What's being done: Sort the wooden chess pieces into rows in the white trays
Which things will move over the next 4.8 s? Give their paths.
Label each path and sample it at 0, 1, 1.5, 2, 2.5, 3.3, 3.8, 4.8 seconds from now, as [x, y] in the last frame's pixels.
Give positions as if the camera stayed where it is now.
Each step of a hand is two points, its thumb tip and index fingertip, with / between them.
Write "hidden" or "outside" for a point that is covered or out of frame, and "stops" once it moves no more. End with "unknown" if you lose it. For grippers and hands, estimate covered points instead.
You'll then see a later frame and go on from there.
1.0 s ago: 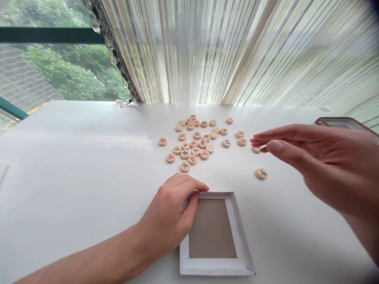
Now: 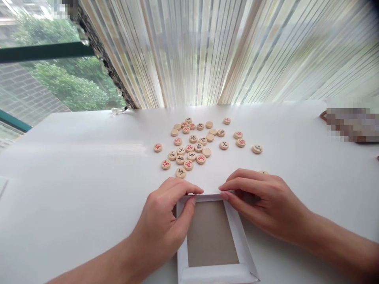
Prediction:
left hand: [191, 196]/[203, 196] [161, 148]/[167, 146] [172, 119]/[174, 119] [177, 121]/[181, 119] [173, 124]/[177, 123] [180, 146]/[179, 147] [179, 143]/[178, 146] [180, 141]/[178, 142]
right hand: [226, 192]/[221, 197] [242, 173]/[237, 185] [211, 101]/[208, 108] [207, 118]/[201, 120] [203, 125]/[200, 127] [204, 144]/[205, 144] [236, 114]/[238, 116] [237, 148]/[240, 144]

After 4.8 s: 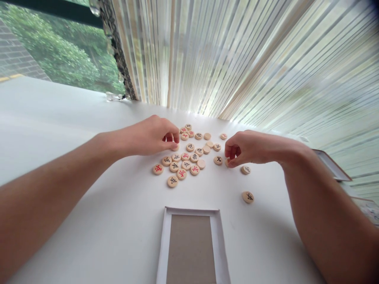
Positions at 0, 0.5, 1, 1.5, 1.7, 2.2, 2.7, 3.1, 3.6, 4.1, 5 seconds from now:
wooden chess piece with red 帅 character: [229, 162] [229, 159] [226, 156] [205, 205] [212, 211] [215, 221] [217, 225] [223, 229] [225, 236] [218, 225] [217, 221]
left hand: [178, 147]/[175, 147] [179, 148]/[176, 148] [201, 160]/[201, 157] [217, 219]/[211, 207] [215, 216]/[218, 212] [212, 226]/[220, 225] [214, 225]/[216, 215] [216, 239]/[229, 224] [215, 247]/[233, 236] [209, 233]/[221, 215] [209, 227]/[218, 211]
right hand: [230, 165]/[232, 161] [228, 161]/[230, 160] [223, 161]/[219, 144] [207, 208]/[203, 193] [211, 215]/[209, 203] [207, 230]/[213, 218] [207, 239]/[213, 211] [205, 259]/[209, 227] [208, 264]/[216, 254] [213, 232]/[202, 218] [212, 232]/[218, 215]

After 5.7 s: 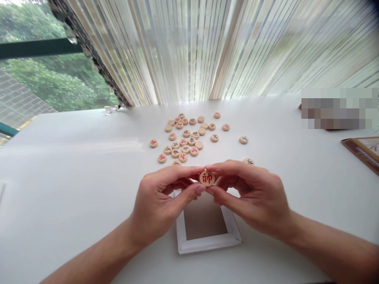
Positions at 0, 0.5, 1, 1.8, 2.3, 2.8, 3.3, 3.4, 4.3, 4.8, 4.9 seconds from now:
wooden chess piece with red 帅 character: [207, 178] [207, 180] [206, 180] [209, 190] [211, 189] [209, 190] [208, 184] [207, 184] [194, 200] [184, 196] [186, 197]
left hand: [205, 187]/[207, 170] [206, 186]/[208, 174] [204, 189]/[206, 170] [212, 196]/[216, 185] [209, 194]/[213, 186] [210, 195]/[213, 187] [208, 194]/[210, 182] [205, 189]/[207, 184] [171, 177]/[178, 180] [175, 187]/[179, 192] [175, 187]/[179, 191]
right hand: [210, 190]/[205, 174] [208, 190]/[204, 177] [203, 194]/[202, 187] [202, 193]/[211, 201] [198, 210]/[207, 199] [200, 203]/[208, 202] [204, 197]/[203, 194] [208, 191]/[199, 191] [194, 206]/[197, 203] [183, 202]/[185, 198] [185, 202]/[184, 199]

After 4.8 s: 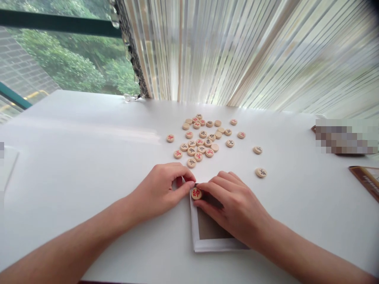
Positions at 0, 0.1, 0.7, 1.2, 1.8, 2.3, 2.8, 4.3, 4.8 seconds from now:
left hand: [191, 182]/[195, 188] [191, 182]/[194, 188] [193, 182]/[195, 186] [191, 174]/[191, 181] [188, 169]/[184, 177] [188, 170]/[185, 178] [188, 172]/[186, 181] [188, 130]/[191, 127] [188, 139]/[193, 139]
right hand: [197, 198]/[199, 195] [198, 199]/[198, 196] [201, 197]/[196, 195] [208, 196]/[203, 196] [228, 179]/[225, 186] [227, 180]/[224, 188] [226, 181]/[225, 188] [213, 123]/[209, 117] [211, 125]/[207, 123]

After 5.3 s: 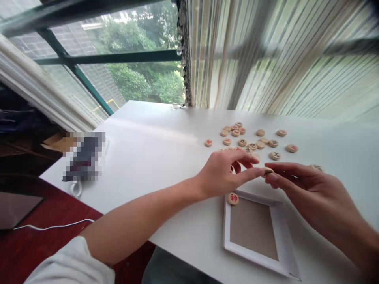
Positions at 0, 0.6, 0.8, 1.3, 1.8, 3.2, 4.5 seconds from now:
wooden chess piece with black 将 character: [268, 172] [279, 177] [278, 178] [283, 180] [285, 183] [285, 183] [289, 193]
left hand: [265, 173]/[260, 166] [265, 177]/[264, 175] [267, 180]/[273, 181] [272, 182]/[276, 184] [288, 189]/[281, 190] [272, 192]/[284, 180] [282, 202]/[299, 196]
right hand: [269, 179]/[266, 167] [275, 186]/[275, 174] [278, 188]/[279, 177] [283, 189]/[280, 181] [279, 190]/[285, 185] [273, 198]/[272, 172] [281, 209]/[275, 193]

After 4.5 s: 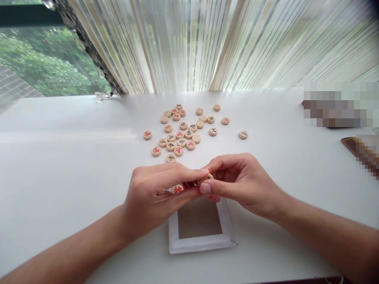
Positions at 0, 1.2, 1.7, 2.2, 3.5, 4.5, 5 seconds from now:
wooden chess piece with black 将 character: [206, 180] [200, 165] [200, 167] [202, 166] [204, 180] [205, 185] [201, 168]
left hand: [207, 188]/[216, 179] [204, 183]/[204, 158] [199, 178]/[203, 159] [200, 176]/[206, 160] [206, 191]/[210, 173] [208, 192]/[210, 184] [199, 179]/[205, 169]
right hand: [199, 203]/[198, 183] [202, 178]/[202, 158] [203, 178]/[200, 160] [201, 177]/[198, 168] [203, 183]/[207, 190] [197, 199]/[209, 201] [205, 177]/[208, 178]

